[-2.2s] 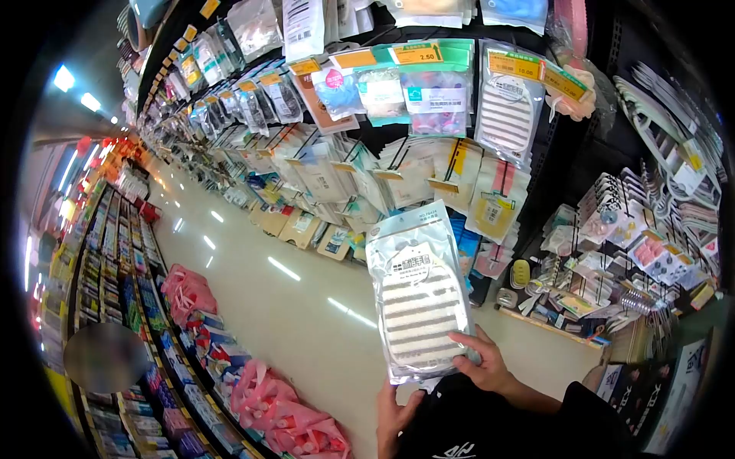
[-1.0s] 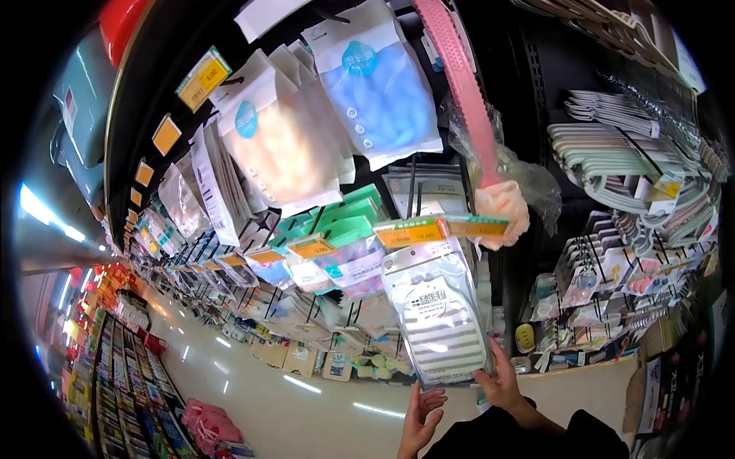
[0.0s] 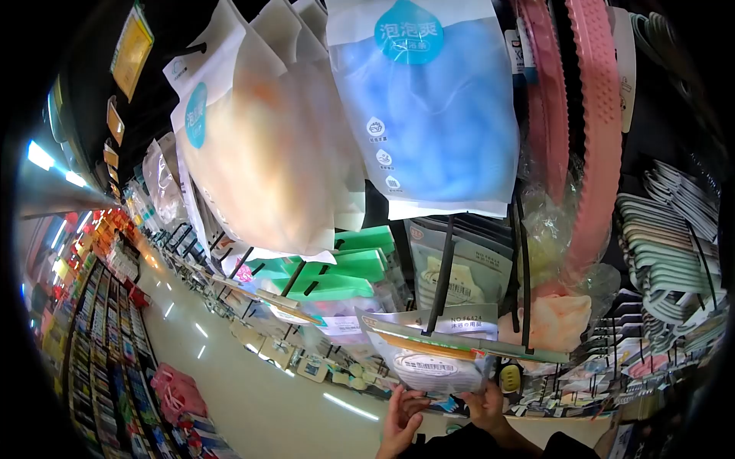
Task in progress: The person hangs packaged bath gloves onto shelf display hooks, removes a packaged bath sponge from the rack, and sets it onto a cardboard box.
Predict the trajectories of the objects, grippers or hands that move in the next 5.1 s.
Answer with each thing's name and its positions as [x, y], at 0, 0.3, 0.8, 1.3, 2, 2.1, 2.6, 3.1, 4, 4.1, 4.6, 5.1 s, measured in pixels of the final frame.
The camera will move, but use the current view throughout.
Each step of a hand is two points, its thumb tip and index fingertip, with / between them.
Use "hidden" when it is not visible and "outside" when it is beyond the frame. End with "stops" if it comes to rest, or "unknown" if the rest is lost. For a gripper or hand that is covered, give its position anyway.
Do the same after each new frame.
packaged striped bath glove: [431, 364] [416, 375] [431, 359] [430, 355] [430, 359] [431, 358] [432, 352] [432, 349] [452, 304] [452, 303] [454, 301] [446, 312]
left hand: [420, 415]/[401, 385] [412, 423]/[395, 392] [417, 423]/[398, 391] [415, 418]/[392, 387] [417, 415]/[396, 383] [417, 413]/[396, 382] [416, 410]/[394, 380] [417, 402]/[392, 371] [429, 364]/[409, 334] [429, 362]/[410, 333] [433, 364]/[416, 337] [425, 381]/[404, 351]
right hand: [460, 395]/[465, 380] [457, 396]/[462, 380] [462, 392]/[470, 372] [455, 390]/[461, 373] [454, 392]/[457, 378] [454, 391]/[457, 375] [454, 391]/[457, 373] [455, 388]/[456, 377] [464, 355]/[473, 334] [465, 355]/[473, 333] [469, 360]/[471, 350] [465, 357]/[473, 335]

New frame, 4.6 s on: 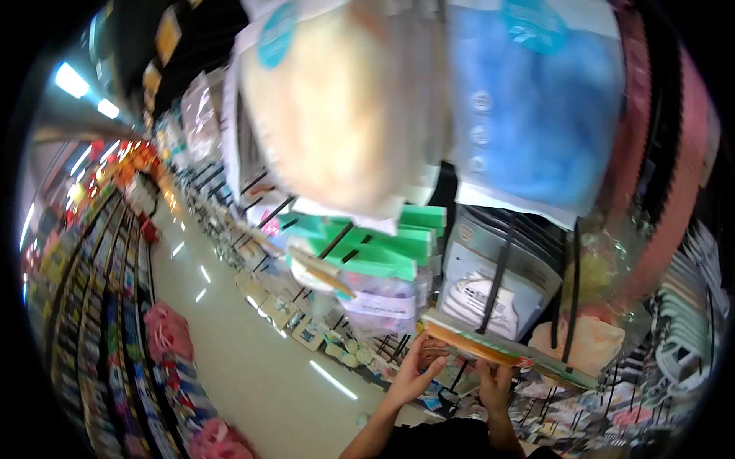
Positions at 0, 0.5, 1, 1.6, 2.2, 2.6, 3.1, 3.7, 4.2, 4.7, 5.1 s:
packaged striped bath glove: [483, 302] [472, 313] [488, 309] [455, 325] stops
packaged blue bath sponge: [269, 220] [269, 220] [269, 220] [269, 220] [269, 220] [269, 220] [269, 220] [269, 220] [269, 220] [270, 233] [250, 235]
left hand: [443, 362]/[433, 329] [433, 377]/[419, 342] [396, 442]/[391, 424] outside/[382, 445] [298, 458]/[309, 447] outside/[274, 450] [257, 458]/[265, 447] [253, 430]/[261, 419] [243, 351]/[250, 337] [266, 258]/[265, 234] [243, 255]/[260, 240]
right hand: [478, 365]/[482, 355] [476, 361]/[489, 341] [482, 372]/[500, 356] [466, 402]/[488, 393] [383, 449]/[391, 447] [366, 446]/[374, 449] [353, 447]/[360, 455] [363, 432]/[364, 438] [261, 343]/[269, 336] [271, 268]/[303, 255] [259, 269]/[273, 265]

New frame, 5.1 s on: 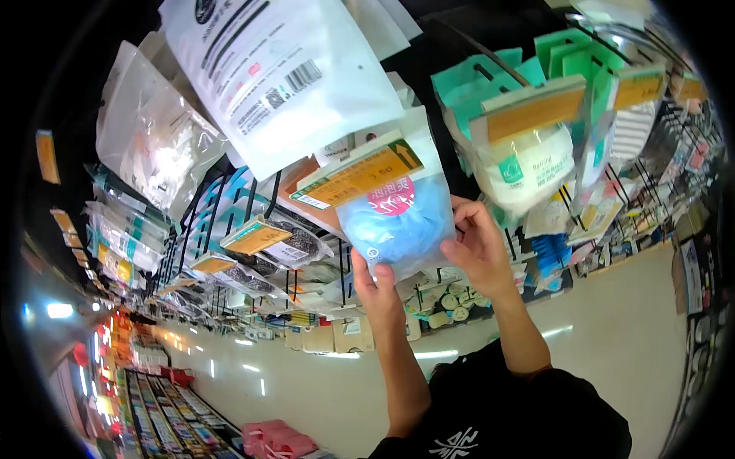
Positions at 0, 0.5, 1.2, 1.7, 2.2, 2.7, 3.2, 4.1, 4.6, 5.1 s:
packaged blue bath sponge: [394, 204] [385, 233] [398, 271] [429, 300] [430, 294] [438, 301] [440, 287] [514, 300] [492, 357] [435, 433]
left hand: [382, 261]/[364, 233] [365, 298]/[372, 251] [402, 334]/[377, 284] [442, 332]/[385, 306] [437, 329]/[389, 310] [441, 365]/[387, 310] [415, 353]/[399, 303] [435, 334]/[438, 282] [385, 390]/[430, 285] [335, 439]/[400, 340]
right hand: [440, 247]/[454, 222] [431, 290]/[464, 249] [430, 321]/[444, 230] [447, 330]/[433, 255] [443, 323]/[432, 258] [455, 346]/[449, 255] [467, 341]/[465, 250] [497, 375]/[570, 271] [507, 393]/[561, 320] outside/[516, 404]

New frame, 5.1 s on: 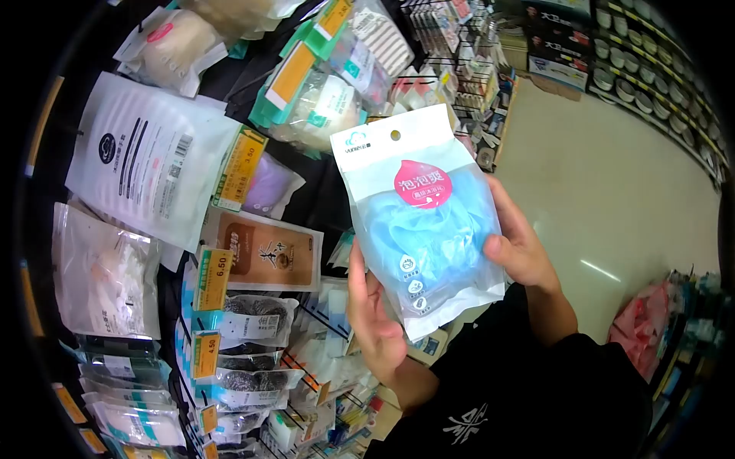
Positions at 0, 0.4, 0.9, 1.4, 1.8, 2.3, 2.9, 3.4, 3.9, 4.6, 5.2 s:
packaged blue bath sponge: [423, 220] [445, 274] [373, 307] [375, 323] [418, 323] [457, 275] [612, 178] [665, 138] [677, 127] [525, 71] [554, 63]
left hand: [382, 332]/[353, 240] [405, 362]/[389, 277] [337, 380]/[348, 308] [326, 394]/[350, 326] [346, 388]/[356, 311] [360, 381]/[401, 300] [605, 326]/[563, 229] [692, 207]/[621, 145] [693, 169]/[642, 109] [578, 152]/[497, 87] [583, 119]/[532, 78]
right hand: [487, 244]/[458, 171] [500, 296]/[492, 223] [441, 311]/[410, 260] [441, 298]/[407, 277] [477, 322]/[471, 279] [552, 307]/[509, 258] [635, 310]/[630, 207] [679, 244]/[685, 145] [692, 181]/[692, 143] [568, 146]/[538, 105] [576, 138]/[567, 91]

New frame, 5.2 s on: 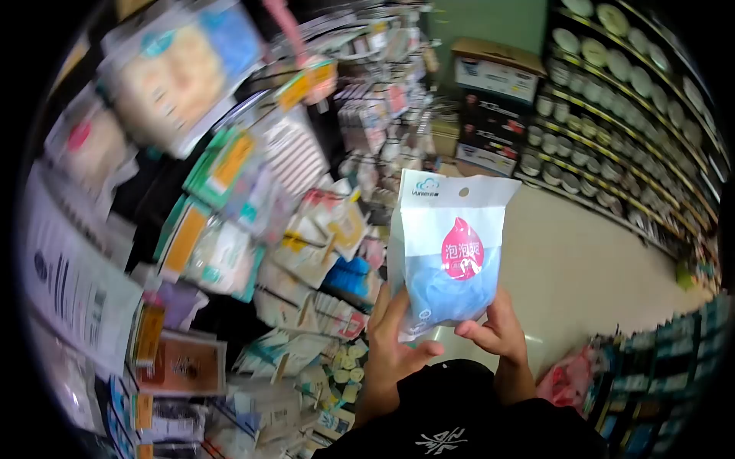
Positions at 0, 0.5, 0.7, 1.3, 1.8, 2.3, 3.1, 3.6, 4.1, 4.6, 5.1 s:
packaged blue bath sponge: [450, 255] [645, 310] [666, 339] [663, 281] [635, 213] [604, 165] [633, 153] [640, 165] [628, 160] [615, 137] [583, 106]
left hand: [450, 348]/[418, 277] [622, 375]/[613, 293] [641, 394]/[655, 308] [659, 312]/[651, 264] [623, 205]/[619, 194] [581, 154]/[576, 152] unknown
right hand: [453, 334]/[459, 276] [625, 361]/[655, 323] [645, 378]/[672, 351] [643, 318]/[662, 295] [613, 242]/[635, 233] [596, 203]/[631, 198] [632, 184]/[644, 172] [647, 196]/[653, 182] [638, 188]/[642, 173] [620, 162]/[624, 149] [589, 129]/[595, 116]

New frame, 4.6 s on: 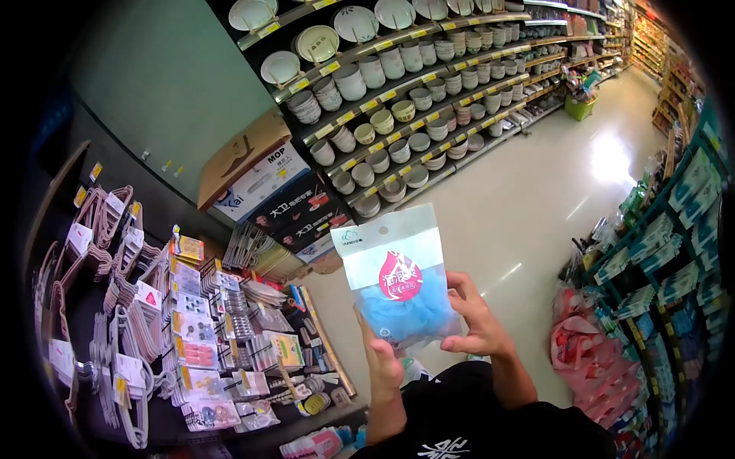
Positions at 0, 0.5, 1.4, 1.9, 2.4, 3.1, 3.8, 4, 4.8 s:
packaged blue bath sponge: [397, 279] [305, 282] [290, 218] [342, 160] [372, 143] [331, 143] [257, 176] [248, 181] [253, 162]
left hand: [361, 344]/[370, 296] [271, 337]/[296, 297] [275, 248]/[279, 232] [336, 177]/[314, 167] [381, 147]/[347, 143] [318, 149]/[315, 148] [231, 191]/[246, 180] [223, 196]/[240, 187] [234, 164]/[246, 167]
right hand: [435, 346]/[430, 296] [340, 342]/[332, 293] [318, 256]/[315, 217] [373, 172]/[368, 159] [402, 142]/[388, 151] [356, 148]/[349, 148] [271, 183]/[284, 162] [261, 189]/[273, 167] [266, 169]/[265, 161]

